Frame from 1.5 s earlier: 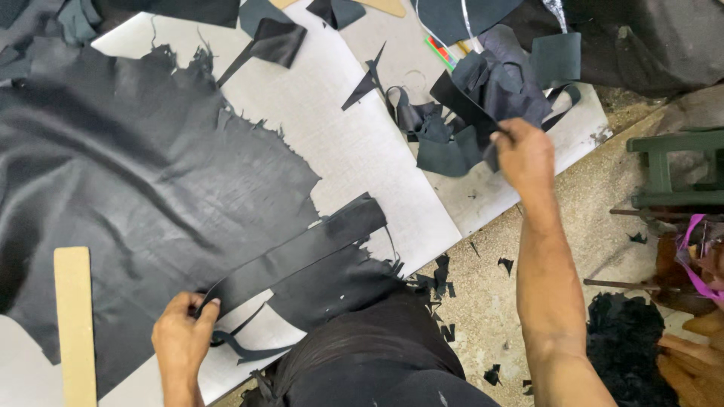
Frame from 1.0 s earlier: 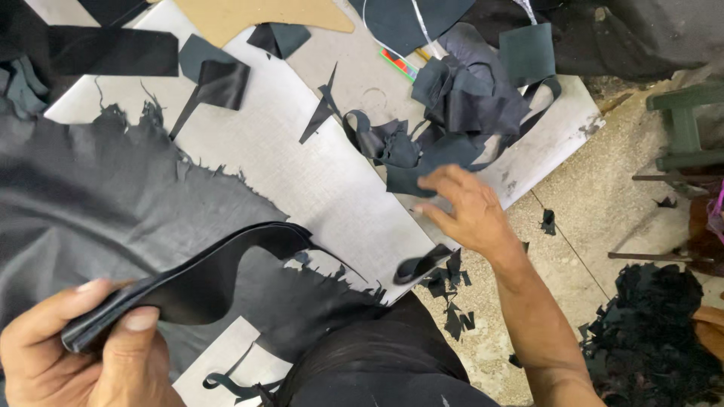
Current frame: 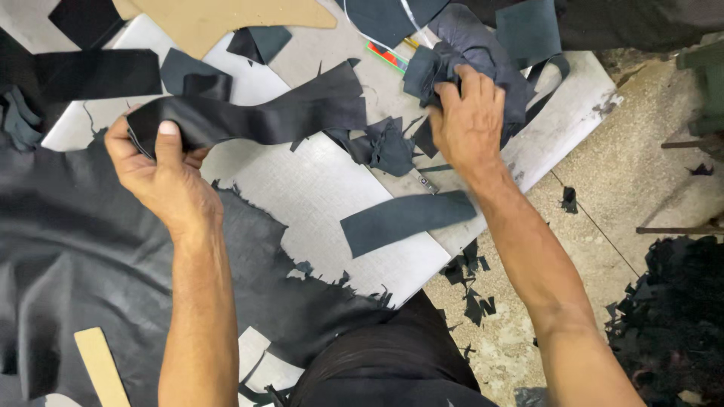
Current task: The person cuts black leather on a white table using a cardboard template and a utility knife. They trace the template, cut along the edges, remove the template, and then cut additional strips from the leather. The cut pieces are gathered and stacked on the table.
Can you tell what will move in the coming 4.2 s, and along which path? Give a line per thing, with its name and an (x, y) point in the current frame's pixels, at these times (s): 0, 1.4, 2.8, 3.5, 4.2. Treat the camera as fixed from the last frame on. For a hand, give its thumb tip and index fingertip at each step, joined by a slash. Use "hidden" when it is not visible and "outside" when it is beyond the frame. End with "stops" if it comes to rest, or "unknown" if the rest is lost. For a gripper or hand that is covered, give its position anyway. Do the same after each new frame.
bunch of long black leather strips: (243, 116) (209, 96) (180, 148) (270, 137) (266, 133)
large teal leather panel: (390, 16) (390, 16) (390, 16) outside outside
square teal leather piece: (527, 32) (527, 32) (525, 32) (489, 125) (489, 125)
short teal leather strip: hidden (558, 145) (413, 162) stops
left hand: (159, 128)/(132, 121) (147, 116)/(113, 91) (100, 180)/(58, 168) (216, 160)/(209, 150) (219, 162)/(214, 151)
right hand: (441, 104)/(452, 82) (614, 121)/(588, 114) (519, 47)/(533, 24) (337, 23)/(339, 24) outside

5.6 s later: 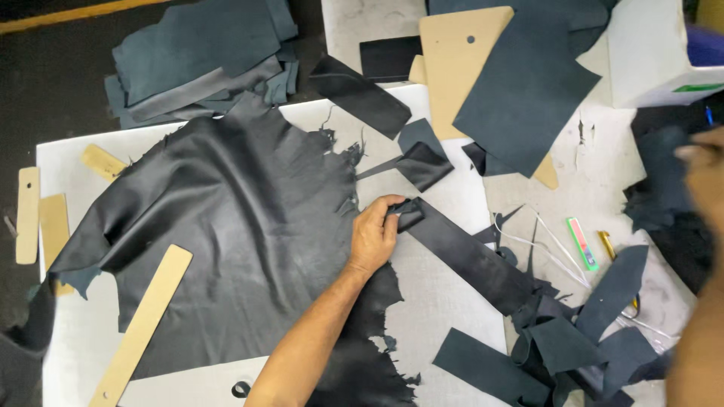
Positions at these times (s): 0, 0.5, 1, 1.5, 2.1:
large black leather hide: (238, 226) (238, 226) (238, 226) (246, 229) (300, 264)
bunch of long black leather strips: (469, 258) (431, 245) (352, 282) (142, 325) (142, 325)
left hand: (393, 214)/(399, 199) (393, 217)/(401, 204) (397, 186)/(388, 155) (146, 198)/(131, 189) (238, 326)/(235, 322)
right hand: (666, 165)/(682, 155) (456, 147)/(461, 127) (421, 278)/(421, 265) (374, 346)/(377, 339) (380, 388)/(385, 383)

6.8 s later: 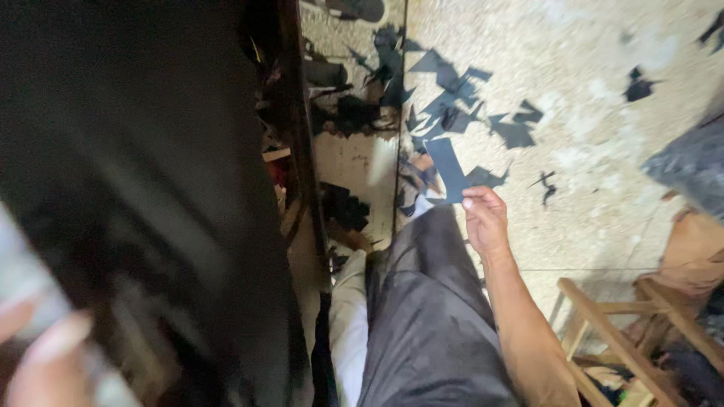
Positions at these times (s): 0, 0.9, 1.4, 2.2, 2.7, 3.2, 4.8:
short teal leather strip: (446, 170) outside outside hidden hidden hidden hidden
left hand: (159, 306)/(122, 295) outside outside outside outside outside outside

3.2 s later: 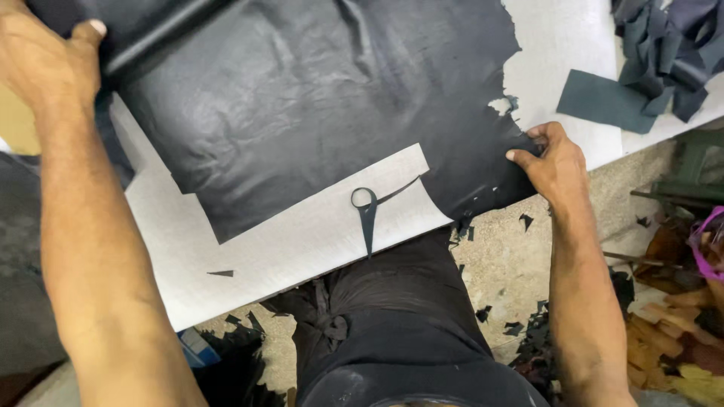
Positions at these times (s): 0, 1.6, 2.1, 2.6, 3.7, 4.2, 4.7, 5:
large black leather hide: (328, 90) (416, 272) (256, 196) (231, 172) (226, 194) stops
long cardboard strip template: (14, 119) outside stops
crumpled black leather scrap: hidden hidden hidden hidden (549, 63) (549, 63) (546, 43) outside
teal leather strip: hidden hidden hidden hidden (454, 56) (428, 127) (512, 137) (512, 137)
teal leather strip: hidden hidden hidden hidden (613, 128) (555, 145) stops
left hand: (92, 20)/outside (237, 280)/(235, 266) unknown
right hand: (515, 158)/(539, 137) (627, 220)/(632, 215) (401, 151)/(406, 115) (619, 80)/(656, 75) (607, 120)/(594, 109) (594, 96)/(601, 82) (573, 49)/(580, 33) (566, 3)/outside

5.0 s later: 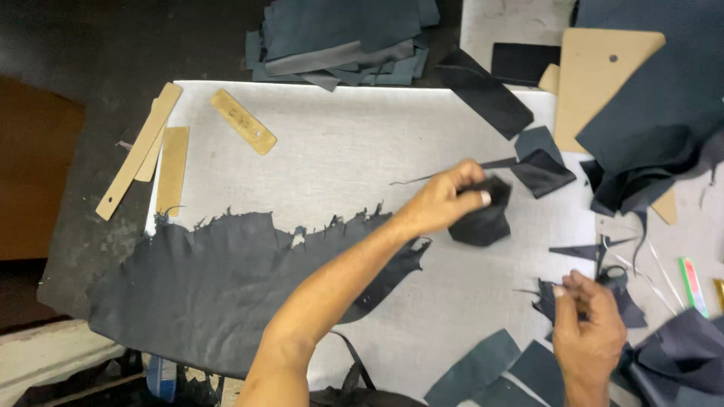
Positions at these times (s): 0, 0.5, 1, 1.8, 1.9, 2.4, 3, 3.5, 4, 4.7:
bunch of long black leather strips: (639, 164) (639, 164) (639, 164) (639, 164) (639, 164) (639, 164) (474, 350) (467, 280) (474, 284) (465, 275)
large cardboard pattern with hole: (594, 79) (594, 79) (594, 79) outside outside (592, 14) hidden hidden hidden hidden
crumpled black leather scrap: (481, 215) (331, 15) (331, 15) (331, 15) (331, 15) (331, 15) (331, 15) (331, 15) (331, 15) hidden
left hand: (487, 198)/(486, 187) (343, 29)/outside (566, 100)/(540, 59) unknown
right hand: (555, 289)/(570, 274) (534, 301)/(536, 296) (528, 299)/(531, 291) (521, 302)/(525, 293) (521, 303)/(524, 294) (670, 254)/(718, 256) (502, 357)/(496, 338) (661, 242)/(681, 223) (491, 338)/(481, 321) (552, 252)/(554, 244)

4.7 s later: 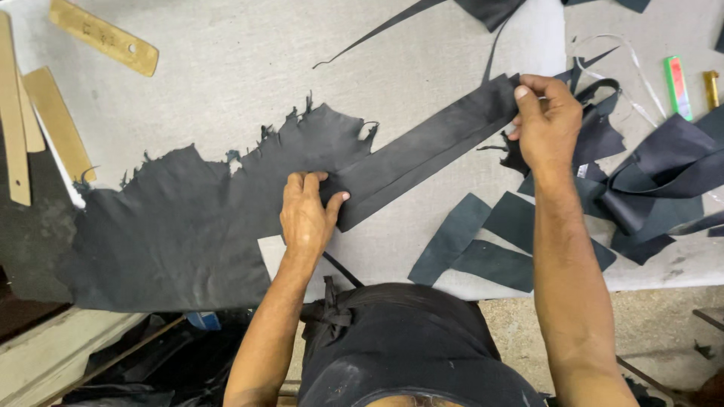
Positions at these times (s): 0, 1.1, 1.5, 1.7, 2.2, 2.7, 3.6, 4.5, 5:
rectangular leather strip: (523, 226) (541, 243) (497, 258) (463, 227) (456, 197) (452, 197) (448, 290) (416, 285) (426, 244)
teal leather strip: (449, 239) (455, 207) (437, 200) hidden hidden hidden hidden hidden hidden
teal leather strip: (494, 266) (494, 266) (494, 266) (494, 266) (494, 266) (494, 266) (494, 266) (468, 199) (440, 235)
curled black leather strip: (645, 175) (645, 175) (645, 175) (637, 164) (540, 180) (510, 243) (485, 272) (442, 252) hidden
left hand: (344, 195)/(322, 179) (449, 221)/(462, 178) (505, 256)/(504, 241) (466, 201)/(471, 187) (431, 153)/(450, 151) (442, 173)/(449, 147) (434, 280)/(473, 279) (402, 280)/(426, 250) (409, 256)/(418, 242)
right hand: (519, 92)/(520, 83) (600, 285)/(599, 272) (625, 223)/(645, 224) (615, 190)/(631, 198) (554, 193)/(577, 157) (529, 267)/(542, 244) (607, 240)/(631, 246) (490, 205)/(501, 203) (461, 230)/(457, 214)

